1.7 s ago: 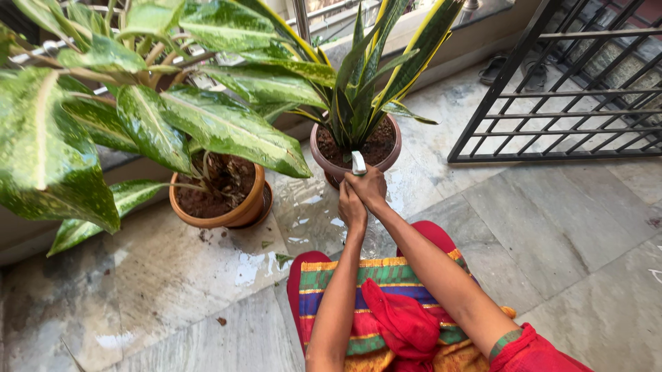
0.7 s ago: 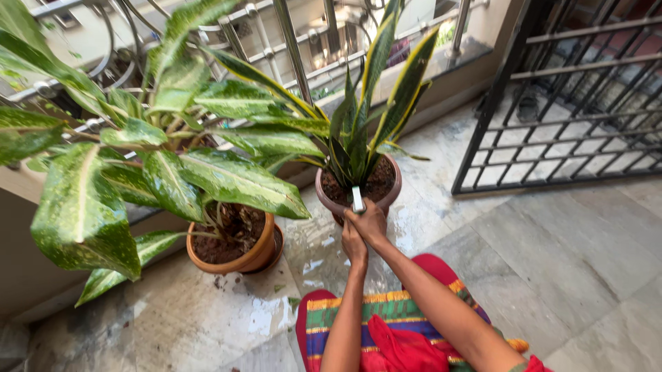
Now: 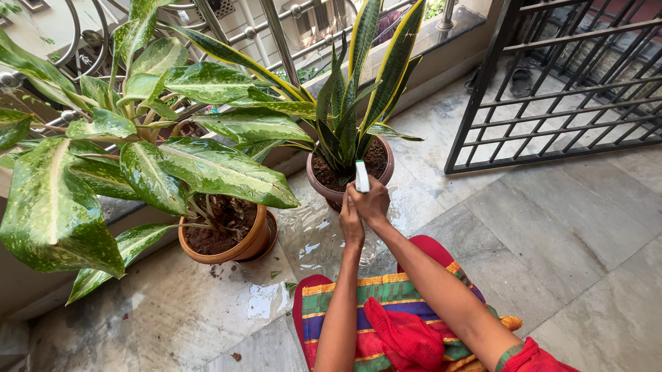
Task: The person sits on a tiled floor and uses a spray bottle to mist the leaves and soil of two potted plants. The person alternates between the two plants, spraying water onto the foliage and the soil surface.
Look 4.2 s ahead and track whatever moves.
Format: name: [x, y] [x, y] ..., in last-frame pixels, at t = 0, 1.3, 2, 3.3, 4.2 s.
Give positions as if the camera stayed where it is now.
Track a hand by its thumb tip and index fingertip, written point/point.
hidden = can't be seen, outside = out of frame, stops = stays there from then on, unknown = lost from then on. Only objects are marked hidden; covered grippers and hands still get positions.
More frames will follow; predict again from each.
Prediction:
clear spray bottle with white and green trigger head: [362, 182] [371, 182] [362, 189] [351, 190] [355, 191]
left hand: [348, 196]/[350, 184] [357, 195]/[362, 186] [350, 201]/[359, 199] [343, 205]/[345, 201] [344, 206]/[346, 201]
right hand: [350, 185]/[356, 185] [355, 184]/[367, 187] [346, 192]/[361, 195] [341, 198]/[349, 202] [343, 198]/[352, 196]

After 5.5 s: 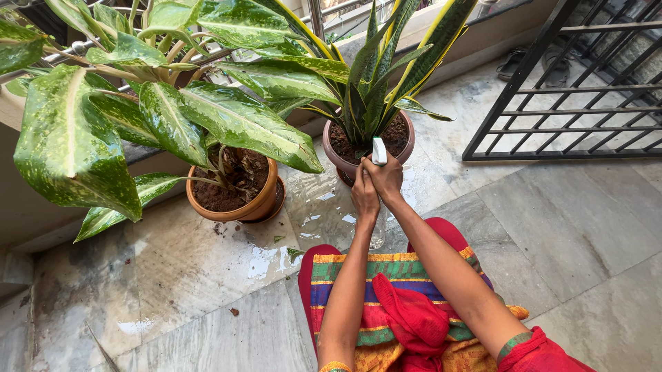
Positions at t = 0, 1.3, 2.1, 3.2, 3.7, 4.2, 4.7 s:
left hand: [364, 169]/[366, 160] [364, 168]/[370, 170] [372, 173]/[377, 175] [372, 175]/[375, 176] [368, 173]/[370, 173] [365, 171]/[368, 172] [361, 169]/[365, 169]
right hand: [364, 158]/[370, 159] [367, 160]/[371, 165] [372, 166]/[380, 172] [373, 169]/[382, 171] [368, 164]/[376, 174] [366, 161]/[375, 168] [362, 159]/[371, 164]

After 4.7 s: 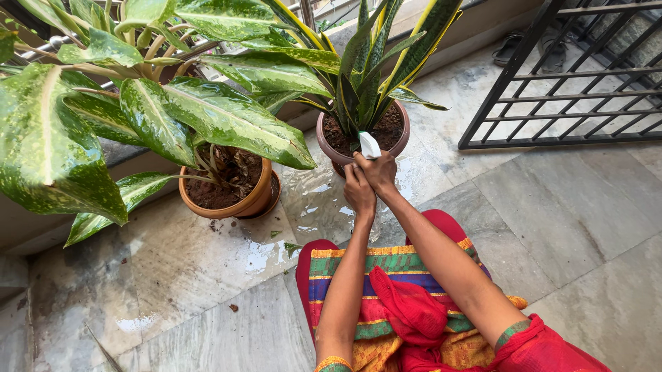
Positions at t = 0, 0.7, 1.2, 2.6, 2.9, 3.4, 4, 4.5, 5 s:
clear spray bottle with white and green trigger head: [370, 150] [363, 151] [357, 154] [360, 149] [357, 151] [355, 152] [370, 151] stops
left hand: [355, 163]/[359, 163] [349, 166]/[351, 156] [347, 169]/[348, 163] [345, 165]/[348, 157] [343, 167]/[343, 155] [342, 168]/[341, 157] [354, 165]/[355, 153] stops
right hand: [356, 154]/[365, 158] [346, 156]/[355, 159] [342, 160]/[354, 162] [344, 155]/[351, 155] [338, 158]/[346, 154] [337, 160]/[346, 155] [353, 154]/[360, 158] [347, 163]/[361, 157] [352, 154]/[366, 154]

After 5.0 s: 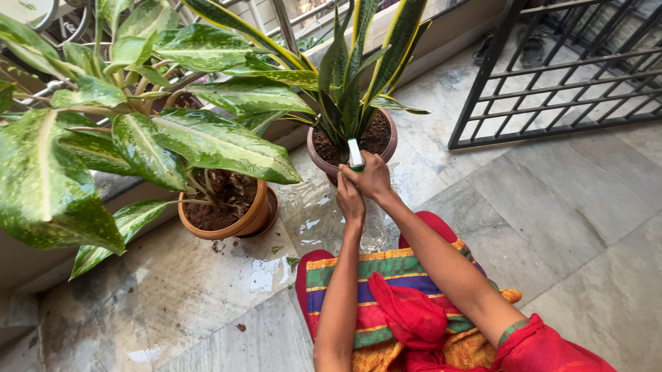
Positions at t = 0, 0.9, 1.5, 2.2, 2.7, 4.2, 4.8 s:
clear spray bottle with white and green trigger head: [356, 159] [361, 158] [372, 155] [373, 154] [374, 158] [393, 141] [393, 142]
left hand: [343, 172]/[349, 165] [348, 171]/[354, 169] [356, 168]/[361, 168] [360, 167]/[363, 161] [361, 171]/[366, 167] [375, 151]/[379, 155] [374, 152]/[378, 154]
right hand: [341, 167]/[355, 166] [348, 163]/[355, 164] [357, 160]/[365, 161] [359, 160]/[367, 162] [361, 164]/[371, 166] [377, 142]/[385, 149] [377, 143]/[382, 151]

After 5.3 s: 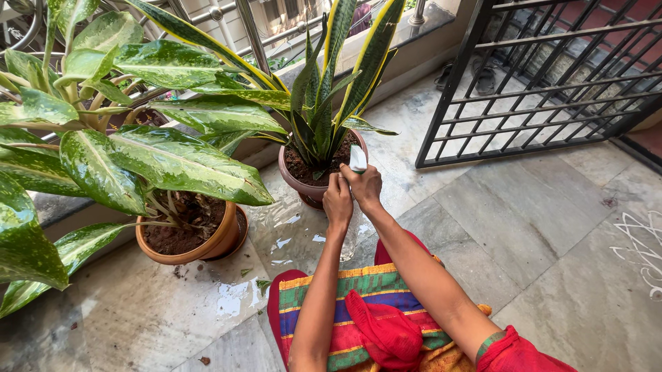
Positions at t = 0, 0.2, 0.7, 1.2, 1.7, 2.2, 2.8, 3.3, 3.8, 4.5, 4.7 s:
clear spray bottle with white and green trigger head: [358, 162] [359, 162] [362, 162] [359, 164] [352, 163] [343, 165] [337, 168] [330, 170] [322, 174] [312, 178] [313, 179]
left hand: [340, 175]/[344, 177] [342, 173]/[344, 167] [344, 171]/[348, 168] [340, 174]/[343, 169] [334, 175]/[339, 174] [326, 177]/[330, 170] [323, 182]/[327, 177] [318, 185]/[323, 182] [311, 190]/[314, 184] [302, 194]/[305, 188] [304, 195]/[306, 185]
right hand: [342, 166]/[349, 173] [344, 165]/[348, 168] [347, 164]/[352, 167] [343, 166]/[350, 171] [336, 166]/[344, 168] [327, 167]/[333, 171] [321, 172]/[330, 174] [315, 176]/[325, 180] [306, 180]/[316, 181] [299, 186]/[307, 184] [299, 187]/[306, 183]

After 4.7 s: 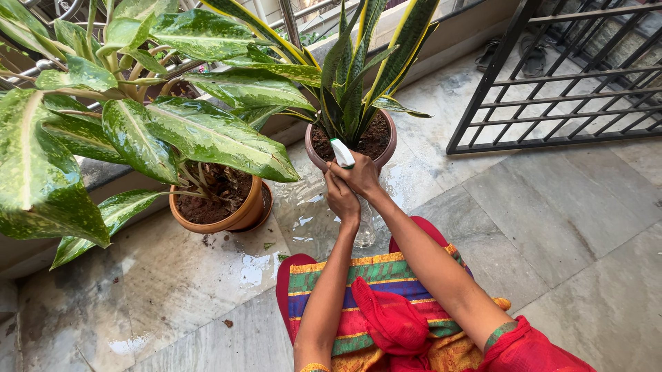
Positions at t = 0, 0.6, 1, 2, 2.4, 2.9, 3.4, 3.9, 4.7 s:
clear spray bottle with white and green trigger head: [343, 157] [358, 154] [362, 152] [367, 152] [358, 154] [349, 156] [348, 156] [348, 157] [354, 157]
left hand: [334, 173]/[336, 163] [341, 166]/[345, 155] [343, 165]/[346, 154] [346, 164]/[352, 160] [342, 167]/[345, 158] [337, 172]/[343, 171] [336, 172]/[341, 171] [333, 171]/[334, 160] [335, 169]/[338, 158]
right hand: [329, 165]/[336, 161] [339, 157]/[347, 155] [344, 154]/[350, 153] [348, 153]/[353, 156] [341, 157]/[347, 157] [334, 161]/[345, 162] [334, 162]/[344, 164] [332, 164]/[337, 161] [335, 162]/[340, 160]

